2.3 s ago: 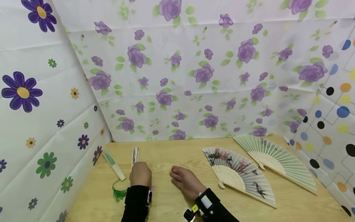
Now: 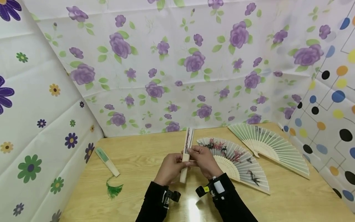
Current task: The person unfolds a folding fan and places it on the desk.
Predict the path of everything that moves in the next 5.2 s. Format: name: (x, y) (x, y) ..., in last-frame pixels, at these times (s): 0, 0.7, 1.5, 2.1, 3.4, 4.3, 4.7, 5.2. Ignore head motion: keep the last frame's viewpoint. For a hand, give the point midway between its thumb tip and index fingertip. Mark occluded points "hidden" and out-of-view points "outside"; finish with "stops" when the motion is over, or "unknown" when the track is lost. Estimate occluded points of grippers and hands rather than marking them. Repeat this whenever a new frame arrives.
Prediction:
white folding fan with red blossoms: (186, 153) (184, 150) (185, 145) (184, 143) (183, 140) (181, 138) stops
left hand: (187, 162) (185, 158) (183, 154) (182, 152) (178, 150) (175, 148) stops
right hand: (185, 150) (184, 148) (187, 148) (186, 149) (185, 146) (186, 144) stops

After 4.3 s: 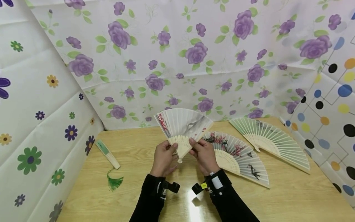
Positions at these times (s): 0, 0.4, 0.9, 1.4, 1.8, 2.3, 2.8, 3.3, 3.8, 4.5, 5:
white folding fan with red blossoms: (182, 132) (182, 132) (182, 131) (182, 129) (182, 126) (183, 125) (184, 125) (184, 124) (184, 123) stops
right hand: (187, 138) (188, 138) (188, 137) (190, 136) (193, 135) (194, 134) (196, 134) (197, 134) (197, 135) (202, 139) (203, 136)

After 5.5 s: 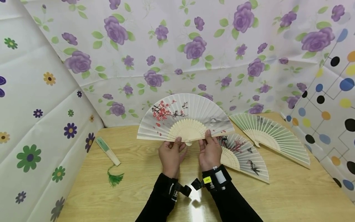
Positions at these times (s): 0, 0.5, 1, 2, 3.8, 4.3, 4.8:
white folding fan with red blossoms: (186, 118) (184, 119) (174, 142) (180, 165) (178, 178) stops
green folding fan with green tassel: (108, 152) (108, 152) (108, 152) (108, 152) (108, 152) (107, 152) (118, 150)
left hand: (179, 137) (175, 137) (159, 155) (163, 169) unknown
right hand: (204, 129) (202, 131) (195, 164) (199, 182) (188, 161) unknown

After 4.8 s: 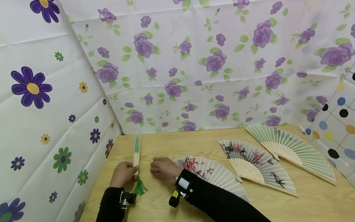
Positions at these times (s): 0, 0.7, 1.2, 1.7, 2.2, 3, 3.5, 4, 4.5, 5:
green folding fan with green tassel: (136, 156) (196, 144) (201, 144) (203, 141) (200, 140) (199, 140) (200, 137) (200, 136) stops
left hand: (139, 167) (195, 156) (199, 158) (201, 157) (198, 156) (198, 155) (198, 155) (197, 155) stops

